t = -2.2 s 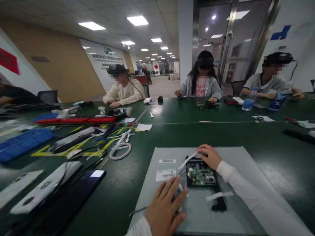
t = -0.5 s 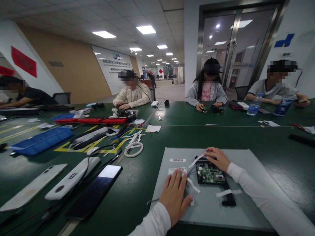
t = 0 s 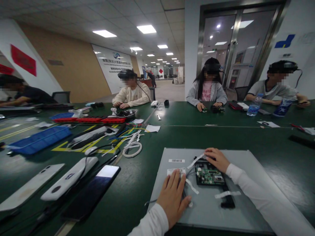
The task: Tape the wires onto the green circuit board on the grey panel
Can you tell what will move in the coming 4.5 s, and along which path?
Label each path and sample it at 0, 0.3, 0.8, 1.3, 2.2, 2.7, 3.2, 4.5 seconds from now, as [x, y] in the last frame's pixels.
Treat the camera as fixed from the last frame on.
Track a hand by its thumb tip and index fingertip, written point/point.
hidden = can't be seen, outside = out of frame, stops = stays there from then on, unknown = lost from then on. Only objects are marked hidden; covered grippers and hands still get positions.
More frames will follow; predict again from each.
left hand: [190, 199]/[187, 176] [189, 195]/[188, 174] [194, 180]/[194, 163] [194, 181]/[195, 165] [194, 181]/[196, 165] [193, 180]/[196, 165] [192, 176]/[195, 166] [177, 187]/[182, 174]
right hand: [207, 158]/[204, 154] [207, 158]/[203, 155] [207, 158]/[203, 155] [207, 158]/[203, 155] [207, 158]/[204, 155] [207, 158]/[204, 155] [209, 156]/[205, 152] outside/[228, 192]

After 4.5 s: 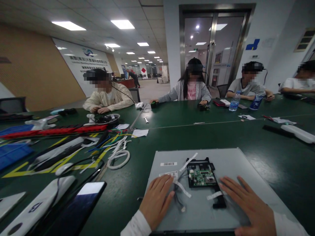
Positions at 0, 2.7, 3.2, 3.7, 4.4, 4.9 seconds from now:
grey metal panel: [207, 189] [270, 146] [263, 150] stops
green circuit board in black bracket with wires: [201, 176] [261, 136] hidden hidden [195, 161] [193, 168]
white tape strip: [183, 189] [183, 189] hidden hidden [167, 170] [169, 183]
left hand: [173, 194]/[176, 179] [158, 179]/[161, 168] [159, 179]/[161, 169] [159, 179]/[162, 168] [152, 176]/[156, 171] [160, 180]/[162, 178]
right hand: [237, 235]/[221, 188] [271, 140]/[278, 136] unknown

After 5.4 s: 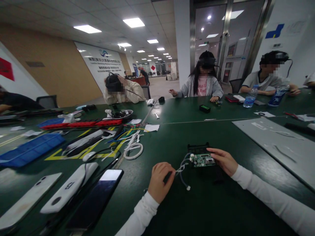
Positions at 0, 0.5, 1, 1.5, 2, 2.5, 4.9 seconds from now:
white tape strip: [180, 170] [171, 166] [146, 171] [149, 152] [152, 155] stops
left hand: [174, 174]/[176, 172] [158, 167]/[161, 164] [135, 160]/[138, 159] [141, 159]/[142, 157] [148, 164]/[149, 162] [146, 168]/[148, 165] [195, 178]/[188, 150]

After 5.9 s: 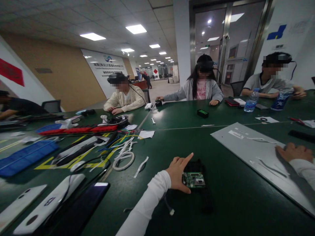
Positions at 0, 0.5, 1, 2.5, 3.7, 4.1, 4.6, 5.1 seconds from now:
grey metal panel: [263, 157] [243, 164] [213, 188] [204, 210] stops
green circuit board in black bracket with wires: [193, 180] [192, 176] [169, 166] [208, 197] [209, 200] stops
white tape strip: [259, 140] [259, 140] [259, 140] hidden [193, 161] [183, 150] [158, 156] [162, 160]
white tape strip: [272, 168] [272, 168] [272, 168] [218, 215] [224, 163] [224, 164] stops
left hand: [190, 196]/[192, 155] [187, 198]/[187, 145] [164, 184]/[157, 134] [206, 224]/[204, 166] [184, 172]/[186, 166] [177, 165]/[179, 162] [154, 168]/[155, 162] [153, 170]/[159, 162]
right hand: [277, 146]/[290, 148] [242, 146]/[249, 141] [210, 158]/[210, 148] [230, 204]/[223, 202] [233, 170]/[228, 164] [233, 171]/[228, 165] stops

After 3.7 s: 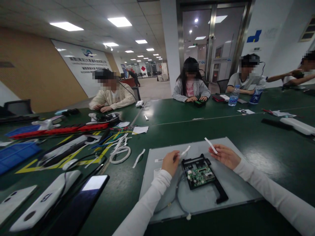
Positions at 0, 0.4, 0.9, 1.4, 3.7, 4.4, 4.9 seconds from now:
white tape strip: [185, 151] [176, 142] [153, 149] [157, 151] stops
left hand: [178, 157]/[180, 153] [172, 152]/[173, 150] [151, 158]/[151, 153] [150, 160]/[155, 152] [176, 202]/[183, 188] [192, 210]/[188, 172] [195, 213]/[190, 174]

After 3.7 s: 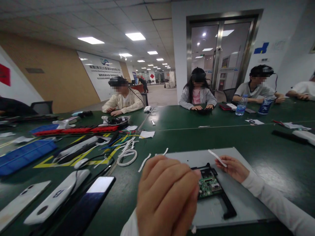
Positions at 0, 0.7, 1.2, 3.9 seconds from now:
left hand: [185, 206]/[193, 192] [199, 221]/[195, 179] [201, 224]/[197, 181] unknown

